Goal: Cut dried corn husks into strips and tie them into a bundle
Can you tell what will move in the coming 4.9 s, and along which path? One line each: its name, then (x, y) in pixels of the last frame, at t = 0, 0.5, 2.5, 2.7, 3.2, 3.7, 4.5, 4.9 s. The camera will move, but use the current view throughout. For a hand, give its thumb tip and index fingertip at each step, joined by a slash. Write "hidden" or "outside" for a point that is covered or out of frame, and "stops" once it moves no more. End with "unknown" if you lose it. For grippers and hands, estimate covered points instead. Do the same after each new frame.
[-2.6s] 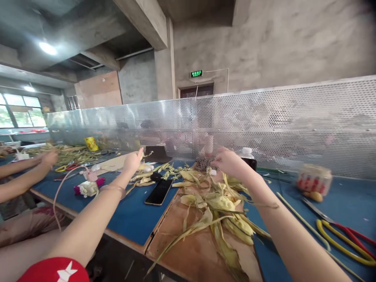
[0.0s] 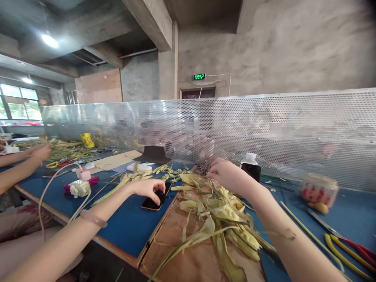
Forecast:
red and yellow scissors: (344, 243) (344, 243) hidden (213, 185) (213, 199) (216, 199) (214, 201) (214, 203)
black ball of thread: (160, 197) (143, 182) stops
pale dried corn husk: hidden hidden (184, 170) (185, 172) (188, 178) (191, 179) (189, 176) (186, 177)
left hand: (161, 196)/(164, 188) (171, 168)/(171, 168) (186, 169)/(184, 176) (187, 171)/(185, 178) (196, 180)/(193, 185) (197, 182)/(197, 186) (195, 181)/(192, 184) (192, 184)/(188, 185)
right hand: (208, 175)/(208, 179) (200, 164)/(198, 169) unknown

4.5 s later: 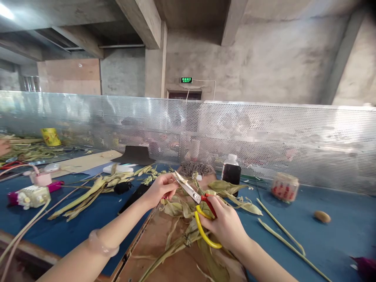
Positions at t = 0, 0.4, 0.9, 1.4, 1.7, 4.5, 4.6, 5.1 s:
red and yellow scissors: (201, 204) (200, 206) (199, 207) (222, 195) (249, 182) (282, 183) (267, 182) (251, 184)
left hand: (181, 183)/(177, 187) (178, 187)/(174, 188) (175, 193)/(175, 190) (178, 182)/(172, 186) (177, 181)/(178, 182) (175, 216)/(178, 214) (188, 202)/(189, 201) (192, 190)/(195, 190)
right hand: (201, 211)/(204, 203) (200, 214)/(203, 204) (199, 215)/(203, 203) (208, 201)/(214, 193) (232, 187)/(240, 179) (270, 181)/(277, 182) (260, 184)/(267, 181) (247, 188)/(253, 181)

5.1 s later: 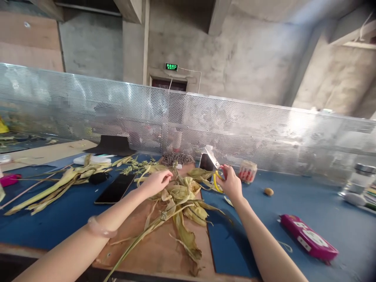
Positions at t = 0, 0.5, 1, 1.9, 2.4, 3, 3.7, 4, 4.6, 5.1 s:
red and yellow scissors: (217, 170) (209, 174) (205, 174) (200, 184) (196, 184) (193, 184) (196, 191) stops
small round brown fruit: (269, 192) (269, 192) (269, 192) (269, 192) (269, 192) (269, 192) hidden hidden (219, 165) (224, 174)
pale dried corn husk: hidden (185, 190) (178, 171) (166, 167) (169, 166) (170, 168) (170, 168) (171, 168) (171, 169) (171, 171)
left hand: (170, 178)/(172, 179) (186, 200)/(182, 198) (174, 173)/(175, 174) (161, 167)/(162, 163) (165, 168)/(165, 165) (167, 171)/(167, 166) (167, 171)/(167, 166) (169, 172)/(170, 168) (169, 175)/(171, 171) (171, 177)/(172, 173)
right hand: (216, 174)/(221, 169) (209, 177)/(213, 171) (203, 177)/(209, 171) (190, 184)/(197, 182) (190, 184)/(196, 183) (190, 186)/(196, 185) (257, 179)/(260, 176) (259, 181)/(262, 180) (225, 169)/(217, 162) (228, 177)/(220, 169)

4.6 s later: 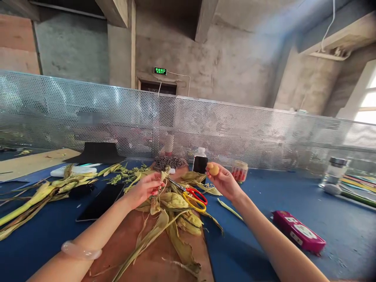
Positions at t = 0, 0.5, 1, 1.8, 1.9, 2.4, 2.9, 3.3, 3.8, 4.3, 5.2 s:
red and yellow scissors: (192, 196) (192, 196) (192, 196) (192, 196) (192, 196) (192, 196) (186, 200) (218, 179) (232, 228) (236, 226) (236, 226)
small round brown fruit: (213, 168) (218, 176) (233, 192) stops
pale dried corn husk: (164, 175) (164, 178) (165, 178) (149, 171) (150, 173) (148, 175) (123, 173) (121, 169) (112, 170) (146, 187) (155, 183)
left hand: (162, 182)/(163, 178) (164, 184)/(165, 179) (164, 184)/(165, 179) (142, 179)/(145, 175) (143, 180)/(148, 176) (149, 172)/(153, 176) (124, 160)/(128, 160) (120, 159)/(128, 158) (127, 163)/(128, 167) (154, 179)/(157, 191) (158, 183)/(161, 182)
right hand: (219, 172)/(211, 165) (223, 179)/(213, 171) unknown

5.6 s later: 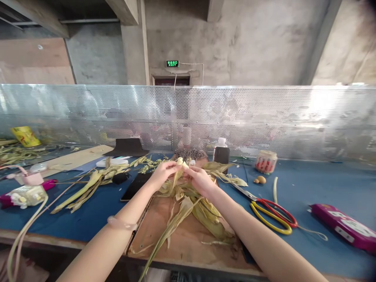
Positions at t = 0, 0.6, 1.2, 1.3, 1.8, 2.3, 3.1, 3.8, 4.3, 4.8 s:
pale dried corn husk: (178, 168) (176, 167) (172, 164) (164, 159) (140, 158) (131, 166) (159, 171) (158, 169) (159, 166) (185, 168)
pale dried corn husk: (186, 166) (186, 165) (187, 164) (190, 164) (210, 155) (242, 147) hidden hidden hidden hidden
pile of dried corn husks: (191, 204) (191, 204) (191, 204) (191, 204) (191, 204) (191, 204) (189, 194) (180, 176) (183, 174) (199, 178)
left hand: (182, 167)/(184, 168) (179, 163)/(177, 166) (173, 157)/(169, 161) (163, 152)/(159, 158) (131, 156)/(132, 156) (125, 153)/(127, 152) (164, 162)/(164, 164) (162, 161)/(162, 162) (162, 158)/(163, 160) (184, 171)/(186, 168)
right hand: (183, 167)/(181, 170) (184, 166)/(184, 175) (185, 165)/(187, 170) (189, 163)/(191, 167) (215, 150)/(216, 154) (248, 142)/(249, 147) (195, 208)/(200, 215) (192, 170)/(196, 176) (197, 178)/(200, 184) (212, 155)/(212, 161)

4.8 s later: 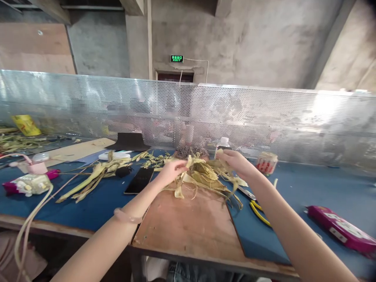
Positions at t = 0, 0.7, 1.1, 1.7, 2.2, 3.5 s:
pale dried corn husk: (188, 164) (194, 164) (196, 161) (176, 151) (180, 153) (183, 154)
left hand: (187, 168)/(189, 164) (195, 172)/(196, 172) (194, 176)/(195, 175) (180, 160)/(178, 159) (179, 161)/(180, 161) (193, 169)/(194, 157)
right hand: (215, 153)/(215, 159) (199, 174)/(189, 165) (196, 173)/(194, 171) (196, 174)/(194, 179) (204, 175)/(200, 166) (197, 179)/(196, 165)

